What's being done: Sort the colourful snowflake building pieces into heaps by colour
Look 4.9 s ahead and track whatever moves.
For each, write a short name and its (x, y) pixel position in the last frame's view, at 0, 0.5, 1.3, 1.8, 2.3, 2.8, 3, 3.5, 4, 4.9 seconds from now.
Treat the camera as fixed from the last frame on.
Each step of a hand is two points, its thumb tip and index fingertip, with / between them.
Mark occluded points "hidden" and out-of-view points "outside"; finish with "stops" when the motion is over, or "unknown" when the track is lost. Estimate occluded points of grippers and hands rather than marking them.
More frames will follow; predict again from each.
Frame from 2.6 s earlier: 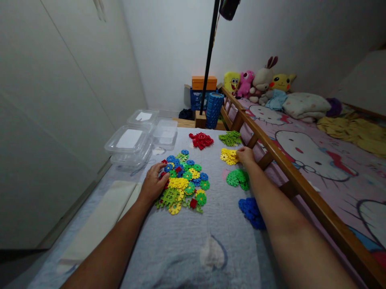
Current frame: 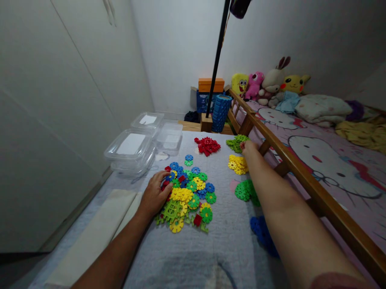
blue snowflake piece: (189, 157) (189, 157) (190, 160) (239, 183) (270, 225) hidden hidden hidden hidden hidden
blue snowflake piece: (209, 188) (209, 188) (209, 188) (209, 188) (209, 188) (209, 188) (209, 188) (209, 189) (220, 189) (270, 221)
right hand: (243, 142)/(246, 140) (219, 149)/(219, 146) (191, 163)/(189, 158) (239, 182)/(239, 179) (273, 221)/(271, 219) (273, 215)/(271, 211) (232, 203)/(230, 202) (208, 197)/(206, 187) (222, 191)/(218, 187) (276, 225)/(274, 222)

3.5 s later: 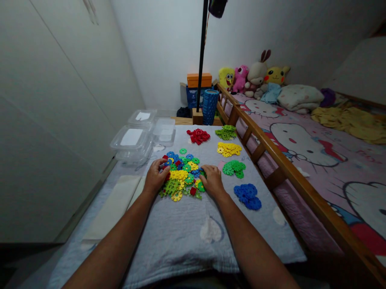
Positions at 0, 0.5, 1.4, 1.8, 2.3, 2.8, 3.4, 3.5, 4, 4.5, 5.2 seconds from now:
blue snowflake piece: (201, 170) (210, 168) (249, 187) hidden hidden hidden hidden hidden hidden hidden hidden
green snowflake piece: (204, 176) (204, 176) (204, 176) (204, 176) (207, 177) (234, 166) hidden hidden hidden hidden hidden
green snowflake piece: (201, 187) (201, 187) (201, 187) (201, 187) (201, 187) (201, 187) (201, 187) (201, 187) (205, 185) (237, 168) hidden
right hand: (201, 176)/(199, 169) (211, 169)/(208, 166) (252, 188)/(251, 187) (222, 181)/(219, 180) (210, 178)/(207, 176) (238, 167)/(236, 166) (223, 171)/(221, 171) (211, 180)/(210, 179) (209, 185)/(210, 184) (239, 168)/(240, 167) (221, 172)/(220, 173)

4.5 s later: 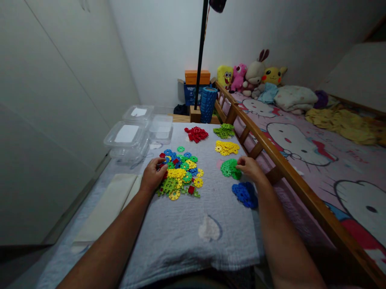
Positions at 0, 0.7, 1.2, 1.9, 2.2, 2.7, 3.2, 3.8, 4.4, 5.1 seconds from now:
yellow snowflake piece: (198, 182) (198, 182) (197, 182) (231, 146) (230, 145) hidden hidden hidden hidden hidden
yellow snowflake piece: (200, 173) (200, 173) (200, 173) (200, 173) (200, 173) (200, 173) (200, 172) (232, 147) hidden hidden
right hand: (237, 167)/(238, 166) (219, 171)/(219, 171) (199, 187)/(194, 178) (230, 146)/(232, 144) (228, 145)/(230, 142) (209, 157)/(207, 157) (203, 174)/(202, 172) (231, 146)/(234, 144) (226, 142)/(226, 140) (197, 165)/(192, 158)

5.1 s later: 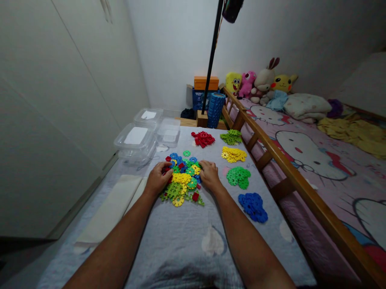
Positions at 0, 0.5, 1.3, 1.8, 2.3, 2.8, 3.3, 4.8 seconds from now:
green snowflake piece: (198, 165) (201, 165) (243, 171) hidden hidden hidden hidden hidden
yellow snowflake piece: (197, 170) (197, 170) (197, 170) (197, 170) (197, 170) (199, 170) (221, 156) hidden
right hand: (202, 171)/(198, 163) (203, 165)/(200, 166) (246, 168)/(242, 168) (201, 179)/(200, 172) (197, 172)/(197, 165) (200, 172)/(201, 170) (223, 155)/(222, 153) (199, 172)/(198, 169)

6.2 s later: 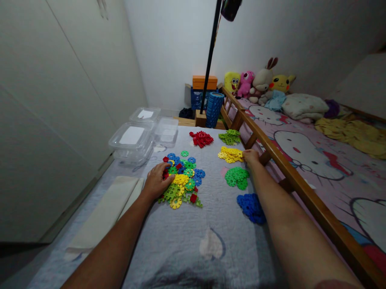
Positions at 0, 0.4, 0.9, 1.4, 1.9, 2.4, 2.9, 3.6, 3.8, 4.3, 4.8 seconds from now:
blue snowflake piece: (201, 173) (201, 173) (199, 172) (218, 172) (253, 198) (256, 197) hidden hidden hidden hidden hidden
right hand: (243, 154)/(244, 153) (243, 150)/(242, 148) (200, 177)/(198, 171) (218, 170)/(217, 170) (254, 195)/(255, 195) (256, 197)/(255, 194) (239, 203)/(243, 194) (239, 205)/(242, 195) (245, 198)/(246, 191) (245, 196)/(244, 196) (252, 190)/(251, 190)

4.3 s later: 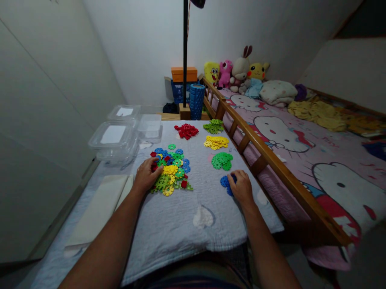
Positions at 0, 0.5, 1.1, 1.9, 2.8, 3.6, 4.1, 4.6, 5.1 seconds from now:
blue snowflake piece: (186, 169) (186, 169) (186, 169) (186, 169) (187, 167) (239, 178) hidden hidden hidden
blue snowflake piece: (186, 162) (186, 162) (186, 162) (186, 162) (186, 162) (186, 162) (186, 162) (187, 161) (194, 161)
right hand: (229, 175)/(229, 176) (234, 169)/(234, 169) (232, 169)/(233, 169) (225, 186)/(232, 172) (187, 169)/(188, 166) (241, 178)/(239, 177) (221, 169)/(218, 169) (186, 164)/(183, 159) (196, 161)/(196, 160)

